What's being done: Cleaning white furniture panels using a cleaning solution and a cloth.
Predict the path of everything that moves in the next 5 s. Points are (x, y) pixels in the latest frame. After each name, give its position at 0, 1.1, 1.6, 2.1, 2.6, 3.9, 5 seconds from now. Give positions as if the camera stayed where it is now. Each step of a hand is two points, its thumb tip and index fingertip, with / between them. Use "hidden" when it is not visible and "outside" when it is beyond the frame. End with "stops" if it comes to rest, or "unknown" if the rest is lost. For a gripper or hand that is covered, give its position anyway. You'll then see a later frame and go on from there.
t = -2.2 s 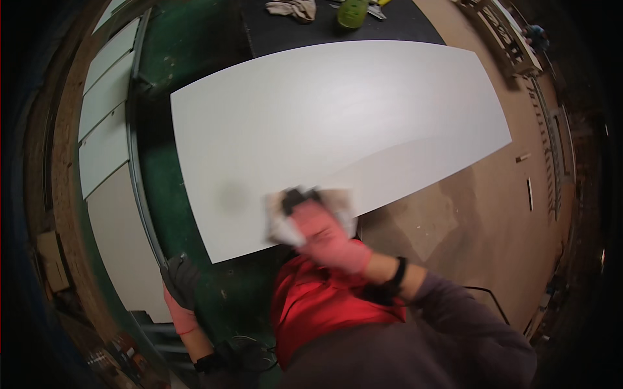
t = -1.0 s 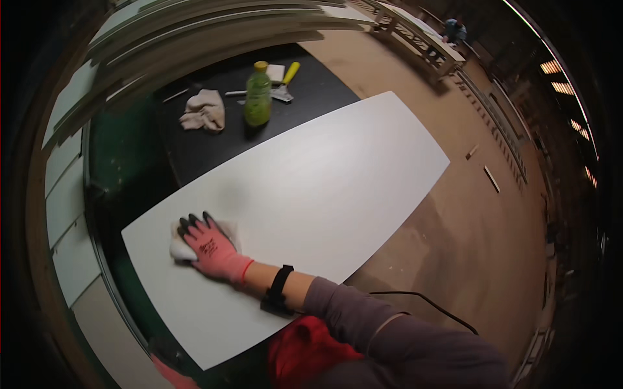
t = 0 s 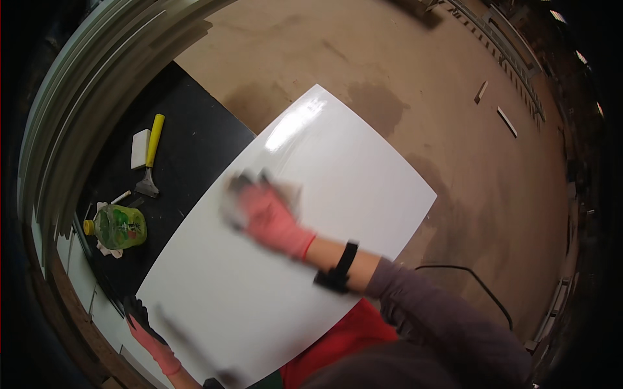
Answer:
white wiping cloth: (259, 201) (288, 234) (416, 177) (340, 288) (343, 301) (379, 143) (280, 123)
left hand: (128, 311)/(127, 298) (123, 224)/(113, 216) (135, 272)/(126, 256) (178, 230)/(168, 220) (180, 233)/(169, 223) (199, 230)/(182, 224) (191, 273)/(175, 265)
right hand: (237, 215)/(238, 197) (269, 238)/(277, 213) (402, 171)/(419, 162) (339, 305)/(340, 279) (337, 313)/(332, 291) (357, 151)/(363, 132) (278, 140)/(276, 116)

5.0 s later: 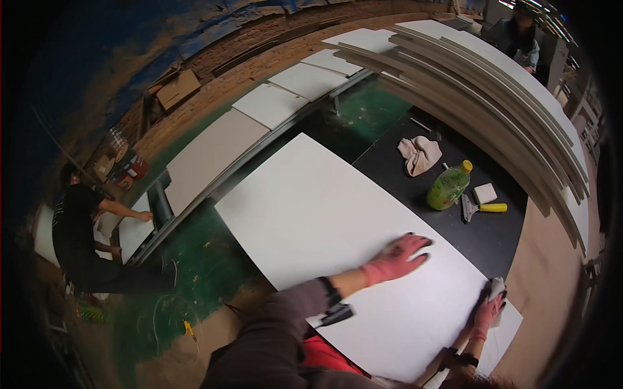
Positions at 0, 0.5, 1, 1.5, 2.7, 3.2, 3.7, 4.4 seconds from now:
white wiping cloth: (496, 297) (429, 229) (340, 151) (232, 214) (299, 151) (278, 164) (333, 214) (429, 299)
left hand: (422, 257)/(424, 241) (243, 211)/(232, 200) (235, 206)/(230, 201) (234, 228)/(240, 221) (232, 195)/(233, 201) (228, 200)/(228, 198) (222, 201)/(222, 192) (236, 199)/(241, 191)
right hand: (486, 299)/(500, 292) (419, 238)/(433, 225) (333, 160)/(339, 146) (231, 230)/(230, 211) (283, 153)/(293, 140) (262, 172)/(271, 161) (228, 257)/(226, 235) (417, 287)/(442, 289)

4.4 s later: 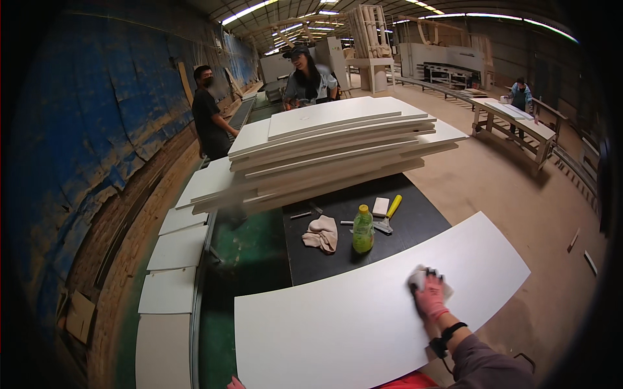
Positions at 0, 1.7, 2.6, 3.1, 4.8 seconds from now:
white wiping cloth: (428, 284) (455, 283) (453, 283) (454, 280) (365, 287)
left hand: (238, 386)/(233, 377) outside/(231, 381) (235, 388)/(230, 381) (231, 382)/(226, 376) (239, 372)/(234, 367)
right hand: (414, 291)/(426, 272) (442, 287)/(454, 275) (440, 288)/(453, 275) (441, 284)/(453, 269) (358, 297)/(365, 279)

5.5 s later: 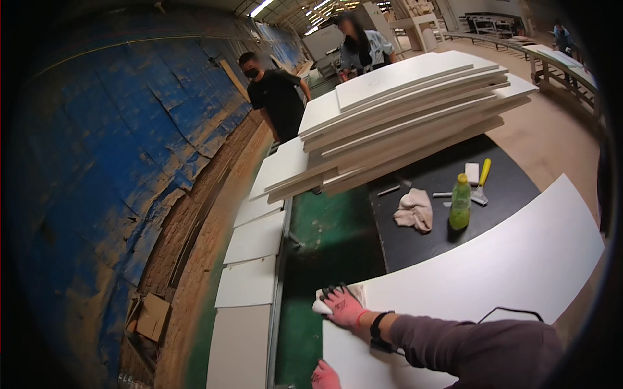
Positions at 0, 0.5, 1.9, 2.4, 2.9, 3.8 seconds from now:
white wiping cloth: (338, 300) (505, 242) (555, 197) (441, 260) (328, 383) outside
left hand: (326, 369)/(320, 363) (309, 374)/(304, 366) (307, 379)/(303, 369) (310, 369)/(316, 364) (290, 383)/(287, 375) (314, 333)/(321, 334)
right hand: (331, 317)/(327, 299) (486, 254)/(492, 237) (547, 201)/(552, 188) (433, 279)/(434, 258) outside/(311, 377) outside

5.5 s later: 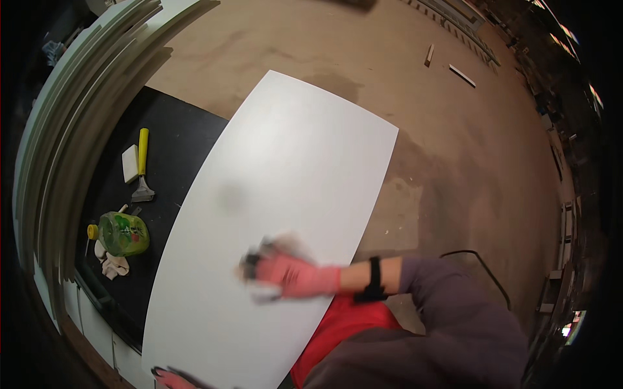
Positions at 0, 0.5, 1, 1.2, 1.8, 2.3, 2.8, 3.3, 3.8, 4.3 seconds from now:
white wiping cloth: (271, 267) (329, 108) (334, 116) (350, 136) (323, 155) (286, 177) (246, 219) (290, 109) (197, 257) (279, 106)
green bottle with yellow cap: (121, 234) (121, 234) (119, 235) (113, 238) (199, 267) (192, 268) (142, 283) (124, 248) (120, 233) (120, 233)
left hand: (163, 372)/(154, 368) (130, 300)/(113, 307) (117, 237)/(109, 236) (111, 245)/(101, 241) (208, 269)/(188, 252) (196, 283)/(181, 261) (162, 294)/(135, 270) (131, 258)/(114, 253) (126, 265)/(107, 259) (148, 338)/(143, 341)
right hand: (263, 298)/(249, 271) (309, 118)/(318, 102) (316, 125)/(326, 107) (340, 152)/(344, 131) (315, 172)/(312, 151) (284, 191)/(278, 167) (242, 244)/(238, 220) (267, 121)/(275, 100) (196, 284)/(179, 261) (257, 119)/(266, 99)

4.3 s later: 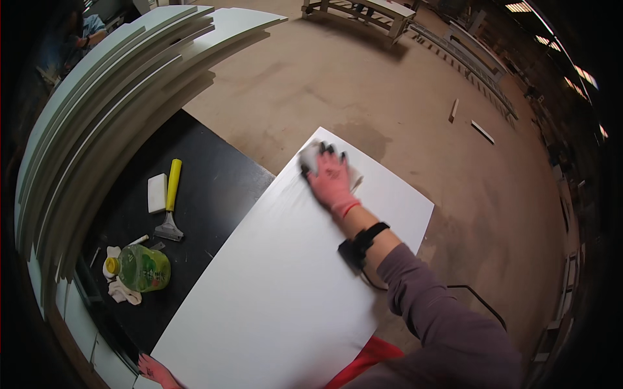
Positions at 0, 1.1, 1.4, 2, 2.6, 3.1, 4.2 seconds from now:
white wiping cloth: (327, 165) (374, 228) (237, 332) (443, 222) (419, 200) (204, 362) outside
left hand: (145, 356)/(139, 357) (150, 345)/(150, 348) (141, 340)/(141, 343) (133, 344)/(129, 345) (139, 332)/(133, 335) (130, 355)/(125, 352) outside
right hand: (304, 174)/(315, 155) (362, 228)/(365, 209) (232, 354)/(218, 332) (443, 219)/(431, 226) (401, 204)/(412, 188) (203, 381)/(186, 360) outside

